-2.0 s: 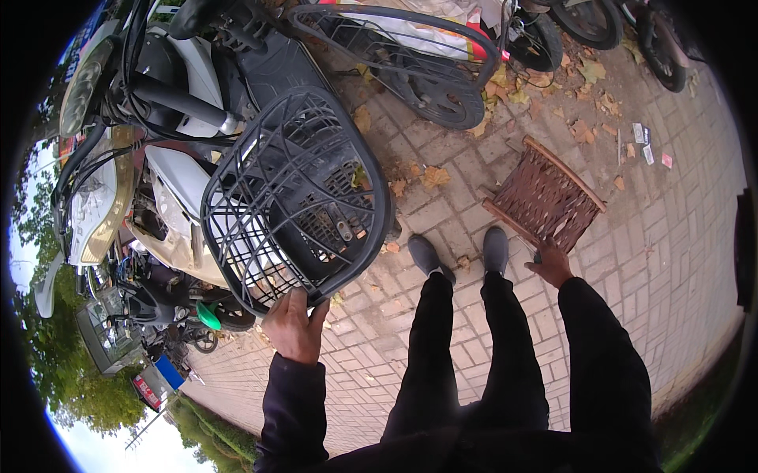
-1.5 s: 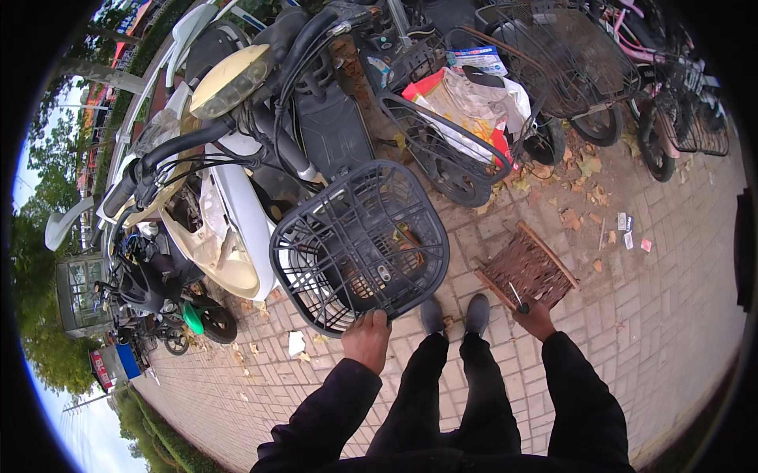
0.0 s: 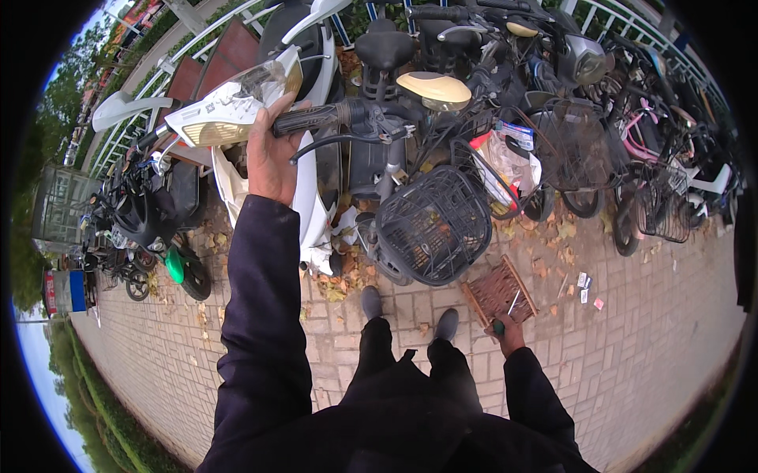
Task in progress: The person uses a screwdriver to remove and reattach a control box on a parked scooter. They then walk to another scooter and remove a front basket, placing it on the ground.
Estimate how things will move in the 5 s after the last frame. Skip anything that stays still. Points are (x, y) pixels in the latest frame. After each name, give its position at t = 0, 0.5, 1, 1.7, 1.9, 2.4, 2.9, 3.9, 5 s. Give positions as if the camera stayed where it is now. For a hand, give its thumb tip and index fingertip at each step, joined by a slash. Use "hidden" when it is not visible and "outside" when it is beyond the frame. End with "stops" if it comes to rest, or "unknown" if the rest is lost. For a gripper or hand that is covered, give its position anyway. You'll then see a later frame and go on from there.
green-handled screwdriver: (501, 322) (484, 303) (481, 288) (472, 289) (473, 288) hidden hidden (503, 290) (406, 337)
black electric scooter with front basket: (388, 180) (376, 190) (392, 173) (393, 179) (386, 180) (392, 179) (397, 179) (411, 177) (406, 238)
left hand: (250, 115)/(277, 98) (321, 109)/(339, 136) (328, 119)/(331, 148) (291, 121)/(303, 168) (281, 135)/(295, 185) (379, 161)/(371, 187) (401, 175)/(390, 184) (460, 167)/(463, 184) (382, 317)/(387, 323)
right hand: (499, 315)/(497, 313) (486, 293)/(484, 288) (482, 274)/(480, 270) (469, 274)/(470, 279) (469, 274)/(469, 277) (490, 269)/(488, 272) (492, 267)/(491, 272) (498, 274)/(499, 279) (398, 334)/(403, 337)

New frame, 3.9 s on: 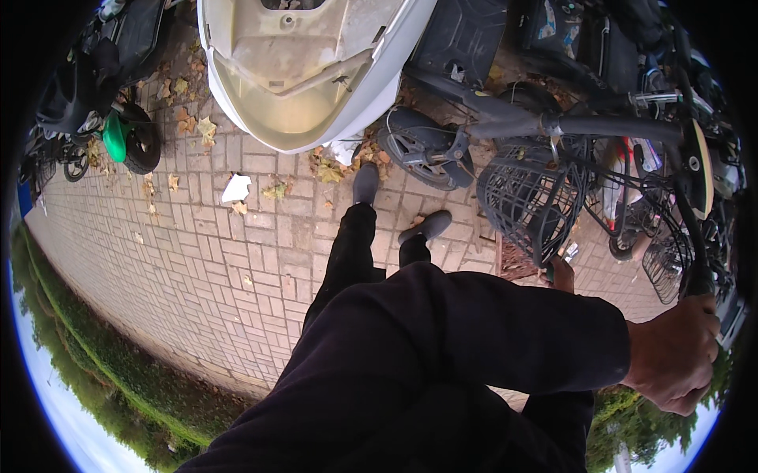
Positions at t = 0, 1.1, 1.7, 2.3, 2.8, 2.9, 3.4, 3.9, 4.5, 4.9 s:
green-handled screwdriver: (548, 272) (442, 286) (395, 262) (367, 240) (363, 233) (363, 224) (373, 219) (379, 217) (392, 216) (406, 195)
wooden folding stool with woven seat: (519, 258) (519, 258) (519, 258) (515, 252) (416, 253) (404, 256) (374, 264) (380, 250) (351, 280) (349, 273)
black electric scooter with front basket: (548, 124) (459, 149) stops
left hand: (688, 389)/(679, 380) (432, 269)/(428, 267) (399, 248)/(400, 257) (370, 228)/(371, 237) (366, 219)/(367, 228) (366, 212)/(367, 222) (377, 208)/(375, 218) (384, 205)/(383, 216) (401, 207)/(396, 219) (415, 183)/(412, 193)
right hand: (553, 256)/(548, 257) (436, 282)/(436, 282) (485, 275)/(497, 268) (500, 260)/(508, 253) (408, 274)/(411, 263) (392, 275)/(395, 264) (357, 285)/(360, 269) (392, 251)/(402, 237) (363, 281)/(371, 273) (359, 278)/(366, 270)

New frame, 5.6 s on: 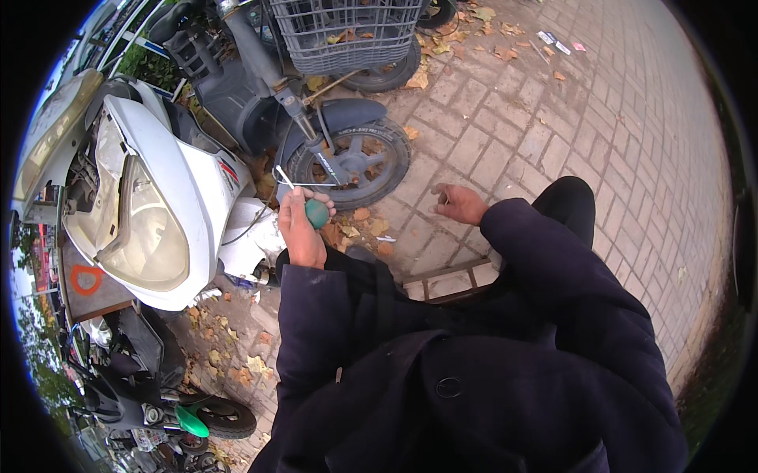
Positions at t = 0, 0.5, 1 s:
green-handled screwdriver: (310, 207) (302, 222) (311, 214)
left hand: (296, 190)/(310, 195) (286, 206)/(301, 213) (293, 196)/(309, 205)
right hand: (433, 214)/(437, 198) (399, 146)/(408, 128) (388, 146)/(390, 127)

